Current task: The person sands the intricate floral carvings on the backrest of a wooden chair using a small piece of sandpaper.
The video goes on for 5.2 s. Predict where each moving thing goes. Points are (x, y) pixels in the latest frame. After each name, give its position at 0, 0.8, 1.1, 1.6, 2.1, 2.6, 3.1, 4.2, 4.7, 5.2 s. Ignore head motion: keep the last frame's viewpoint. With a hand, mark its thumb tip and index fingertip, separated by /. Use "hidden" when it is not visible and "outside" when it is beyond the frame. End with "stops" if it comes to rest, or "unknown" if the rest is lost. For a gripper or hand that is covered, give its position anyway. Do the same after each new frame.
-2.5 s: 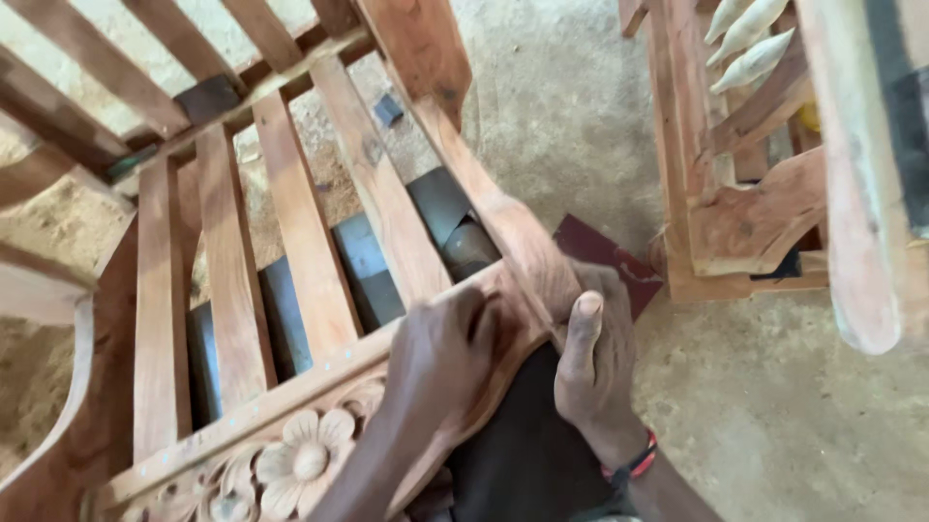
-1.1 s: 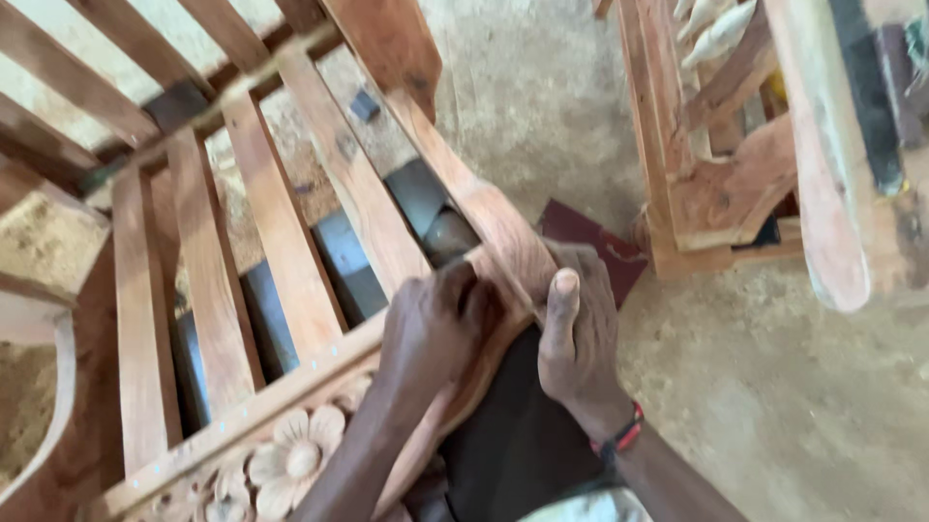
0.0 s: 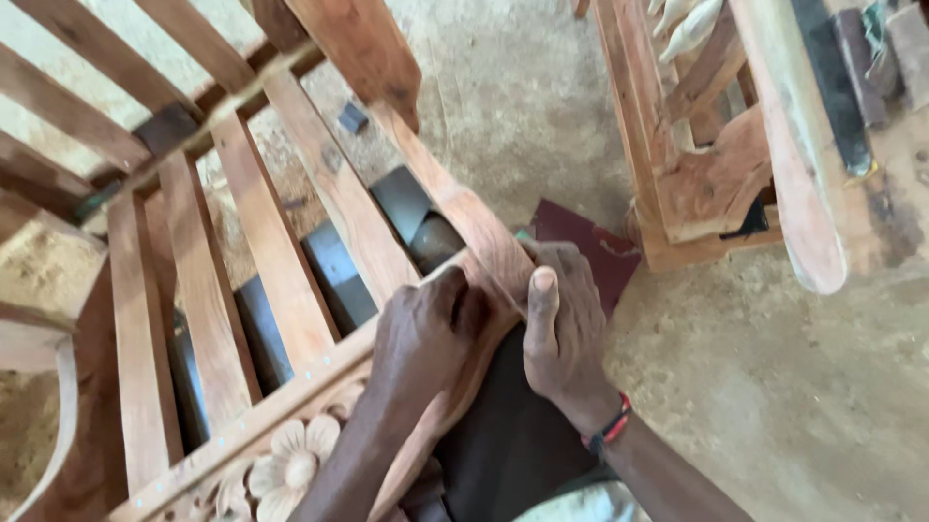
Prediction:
small folded piece of maroon sandpaper: (460, 309) (459, 318) (449, 306) (451, 320) (454, 329) (462, 326) (462, 324) (474, 313) hidden hidden
left hand: (480, 293)/(464, 301) (480, 301)/(466, 310) (467, 285)/(453, 300) (464, 303)/(455, 320) (473, 308)/(463, 311) (480, 307)/(470, 297) (479, 303)/(472, 293) (491, 299)/(475, 307) (458, 339)/(449, 342) (472, 350)/(455, 352)

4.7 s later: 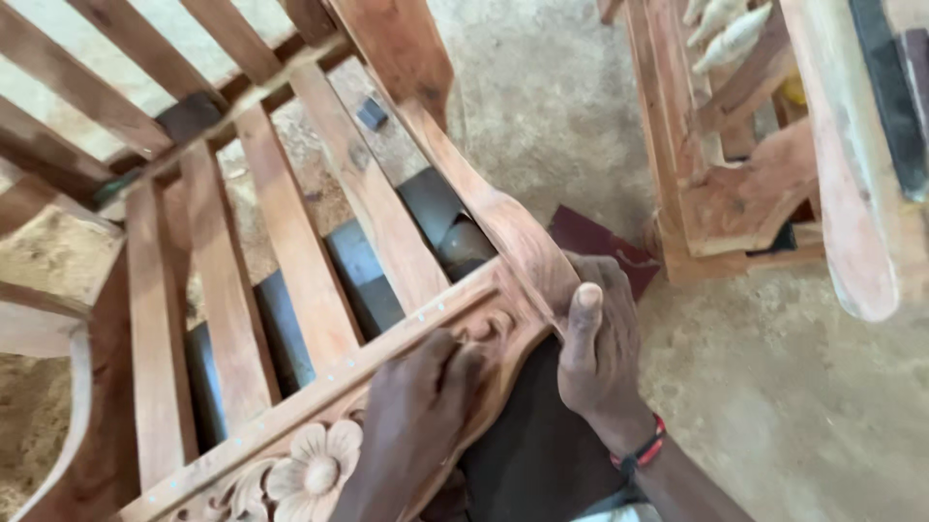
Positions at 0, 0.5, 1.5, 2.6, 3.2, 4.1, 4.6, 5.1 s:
left hand: (479, 338)/(468, 341) (491, 351)/(471, 351) (522, 319)/(515, 319) (526, 320)/(507, 321) (480, 348)/(470, 353) (508, 394)/(518, 343) (515, 359)/(508, 338) (504, 335)/(494, 332)

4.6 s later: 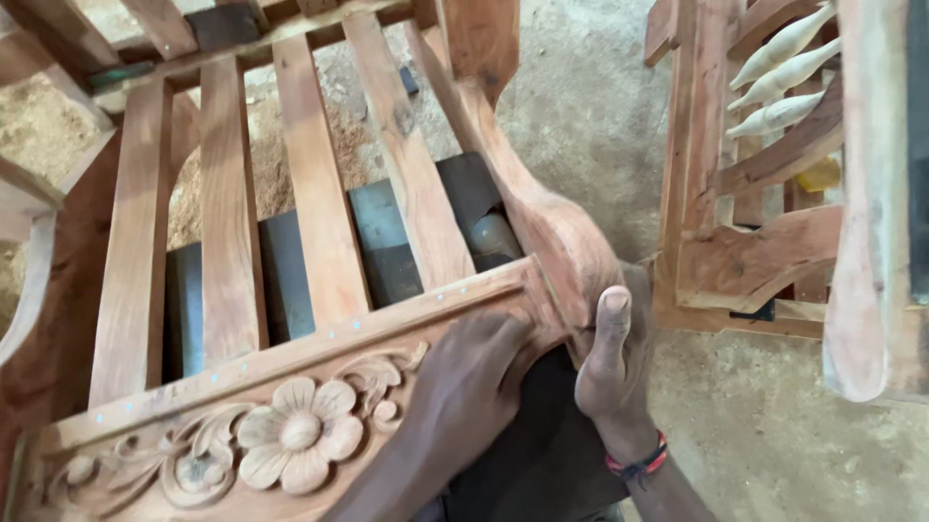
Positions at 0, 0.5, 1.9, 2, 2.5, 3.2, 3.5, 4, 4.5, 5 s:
left hand: (532, 351)/(530, 329) (525, 326)/(514, 321) (541, 305)/(523, 311) (537, 314)/(523, 321) (535, 296)/(516, 310) (530, 314)/(525, 310) (547, 311)/(538, 301) (534, 302)/(517, 317) (531, 283)/(512, 300) (531, 309)/(525, 316)
right hand: (628, 284)/(587, 259) (630, 284)/(590, 256) (627, 277)/(585, 252) (626, 276)/(584, 251) (627, 274)/(587, 247) (631, 268)/(598, 240) stops

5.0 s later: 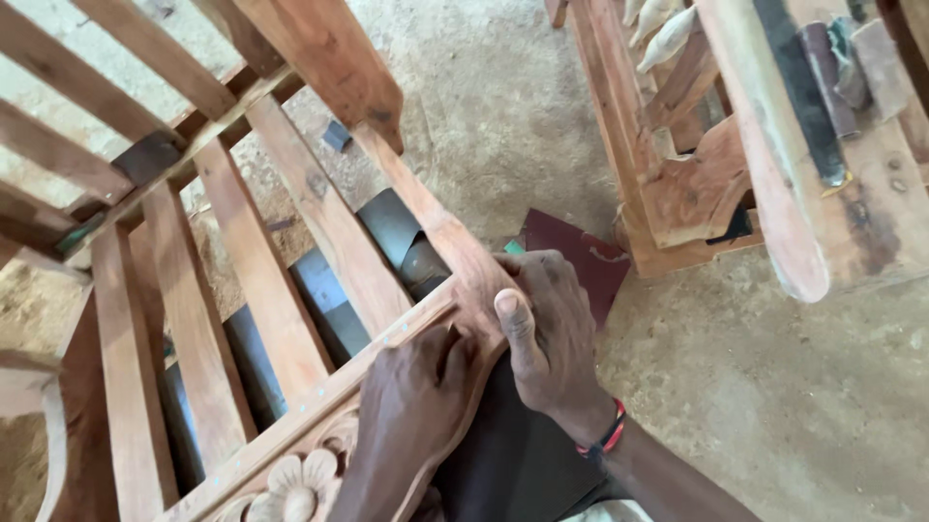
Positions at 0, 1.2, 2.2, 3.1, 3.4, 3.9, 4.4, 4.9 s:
small folded piece of maroon sandpaper: hidden hidden hidden (470, 362) (475, 333) (482, 315) (470, 318) (468, 311)
left hand: (466, 338)/(468, 343) (473, 328)/(463, 346) (496, 334)/(486, 335) (350, 345)/(344, 301) (351, 318)/(334, 287) (355, 312)/(354, 291) (367, 328)/(369, 307) (373, 366)/(378, 346)
right hand: (512, 288)/(495, 258) (515, 291)/(500, 260) (531, 291)/(515, 274) (465, 347)/(454, 316) (457, 343)/(463, 304) (463, 327)/(492, 311) (456, 329)/(477, 314) (457, 323)/(477, 307)

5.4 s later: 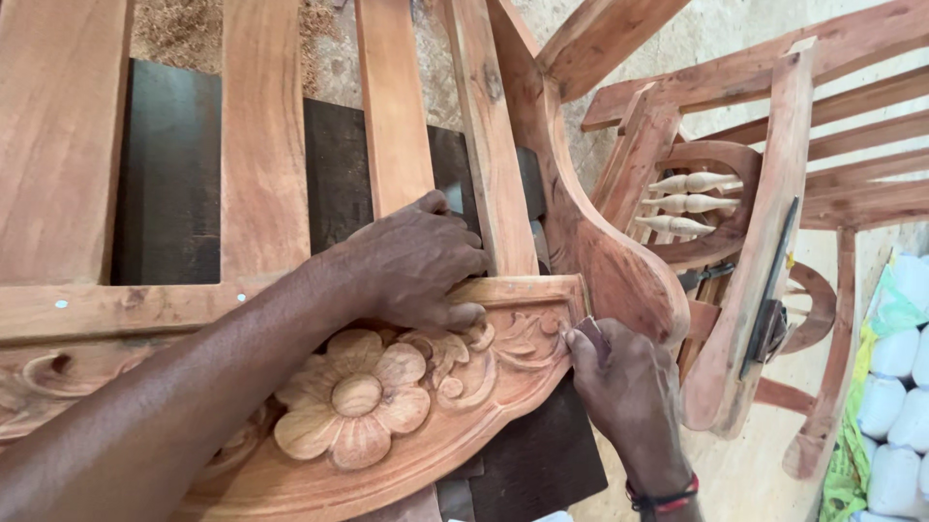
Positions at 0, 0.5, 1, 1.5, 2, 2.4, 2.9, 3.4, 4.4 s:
small folded piece of maroon sandpaper: (591, 336) (587, 324) (590, 340) (587, 337) (587, 331) (587, 316) (585, 316) (586, 319) (585, 324)
right hand: (578, 334)/(586, 343) (573, 322)/(579, 331) (572, 326)/(580, 331) (574, 322)/(579, 328) (574, 319)/(583, 328) (581, 320)/(587, 326) (579, 321)/(586, 329) (575, 320)/(579, 324) (576, 317)/(579, 322)

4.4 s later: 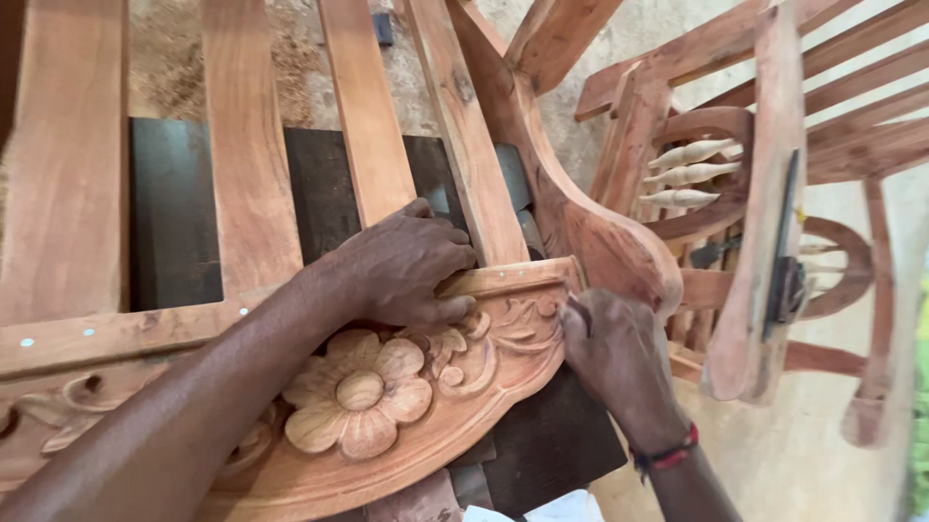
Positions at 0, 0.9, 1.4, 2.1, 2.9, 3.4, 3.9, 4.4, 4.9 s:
small folded piece of maroon sandpaper: (578, 309) (574, 298) (594, 305) (585, 306) (576, 306) (630, 335) (597, 319) (589, 325) (583, 312)
left hand: (467, 303)/(453, 276) (468, 253)/(455, 200) (496, 331)/(469, 253) (45, 175)/outside (203, 279)/(93, 119) (446, 301)/(429, 205) (511, 288)/(514, 216) (501, 283)/(497, 216) (498, 285)/(495, 216)
right hand: (567, 303)/(573, 308) (573, 300)/(576, 303) (587, 304)/(585, 309) (555, 263)/(564, 258) (571, 291)/(577, 281) (616, 331)/(618, 323) (581, 311)/(589, 319) (568, 312)/(581, 319) (567, 308)/(580, 315)

